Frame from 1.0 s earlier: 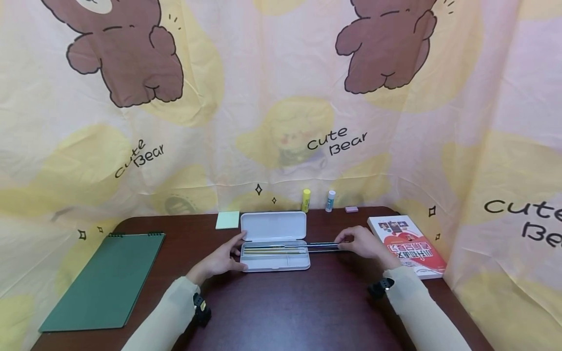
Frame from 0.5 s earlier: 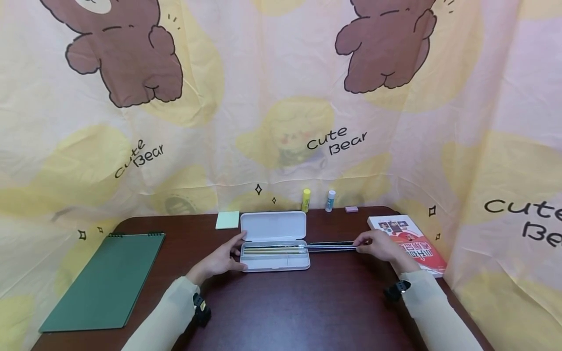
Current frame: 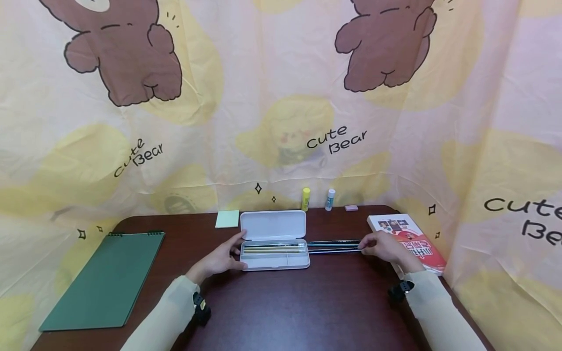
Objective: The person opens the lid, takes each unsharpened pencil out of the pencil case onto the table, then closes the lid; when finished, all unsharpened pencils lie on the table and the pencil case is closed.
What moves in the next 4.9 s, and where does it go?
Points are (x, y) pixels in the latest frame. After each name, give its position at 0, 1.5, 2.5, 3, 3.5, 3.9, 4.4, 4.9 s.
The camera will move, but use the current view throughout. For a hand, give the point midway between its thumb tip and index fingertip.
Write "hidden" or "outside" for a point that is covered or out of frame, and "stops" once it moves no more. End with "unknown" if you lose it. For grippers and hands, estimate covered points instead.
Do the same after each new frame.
yellow pencil: (271, 252) (271, 252) (271, 252) (271, 252) (271, 250) (273, 248) (287, 247) (306, 245)
right hand: (366, 250) (335, 244) (301, 252) (300, 254) (302, 253) (304, 251) (317, 248) (337, 246)

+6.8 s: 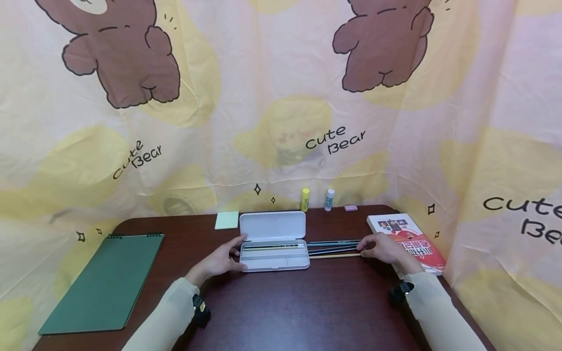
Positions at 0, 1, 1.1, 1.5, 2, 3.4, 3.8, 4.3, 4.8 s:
yellow pencil: (271, 249) (271, 249) (271, 249) (271, 249) (271, 250) (270, 253) (272, 253) (285, 250) (308, 248)
right hand: (363, 252) (325, 243) (321, 243) (309, 246) (301, 252) (299, 254) (302, 252) (316, 250) (338, 248)

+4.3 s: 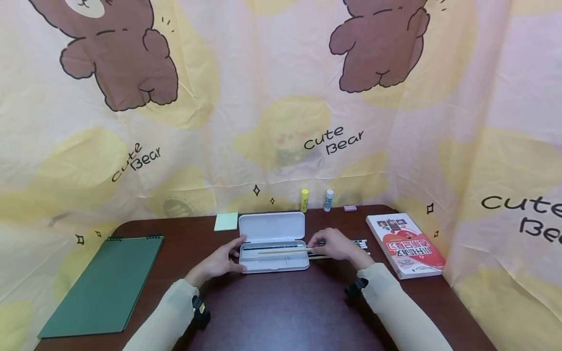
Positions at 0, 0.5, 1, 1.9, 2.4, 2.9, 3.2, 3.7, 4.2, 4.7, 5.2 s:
yellow pencil: (284, 251) (307, 248) (327, 252) (339, 257) stops
right hand: (315, 250) (337, 249) (357, 251) (367, 257) (364, 255) (355, 249) (343, 246) (318, 245) (303, 250) (301, 254) (300, 258)

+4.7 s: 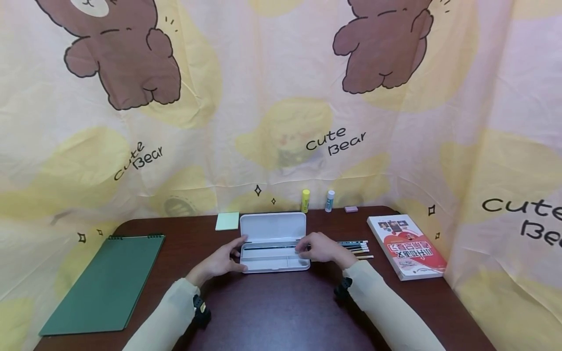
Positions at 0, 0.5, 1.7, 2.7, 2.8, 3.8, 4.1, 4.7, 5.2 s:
yellow pencil: (271, 249) (271, 249) (279, 252) (324, 251) (329, 253) (340, 261) stops
right hand: (302, 254) (301, 258) (309, 252) (354, 250) (360, 252) (368, 260) (368, 260) (358, 253) (338, 247)

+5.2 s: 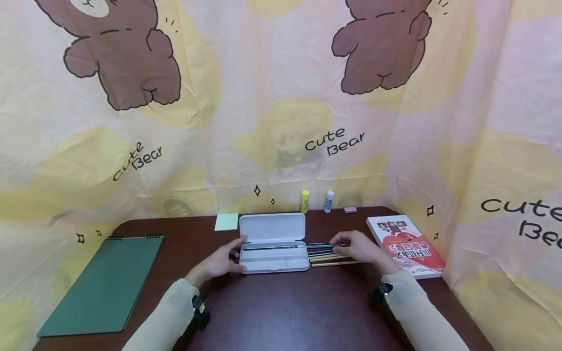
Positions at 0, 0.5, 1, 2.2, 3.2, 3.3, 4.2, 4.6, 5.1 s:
dark green pencil: (271, 248) (271, 248) (271, 248) (272, 246) (281, 251) (285, 250) (327, 250) (335, 255) (338, 259)
right hand: (337, 247) (312, 246) (301, 249) (300, 258) (310, 251) (314, 250) (356, 250) (364, 254) (367, 257)

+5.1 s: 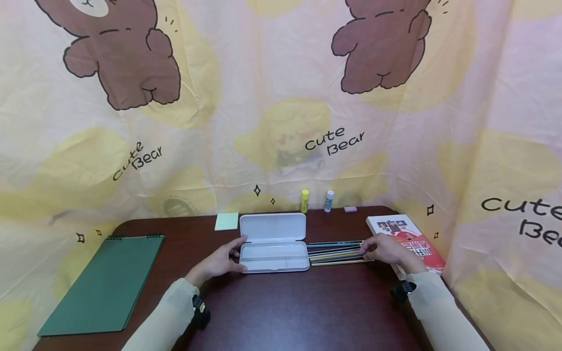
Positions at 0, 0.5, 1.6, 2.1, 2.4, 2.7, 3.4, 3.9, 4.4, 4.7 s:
white hinged pencil case: (274, 243) (274, 243) (274, 243) (274, 243) (274, 243) (274, 243) (275, 246) (275, 252) (275, 257) (274, 258)
right hand: (367, 257) (365, 256) (330, 238) (316, 230) (311, 224) (309, 222) (312, 222) (311, 232) (311, 243) (309, 252)

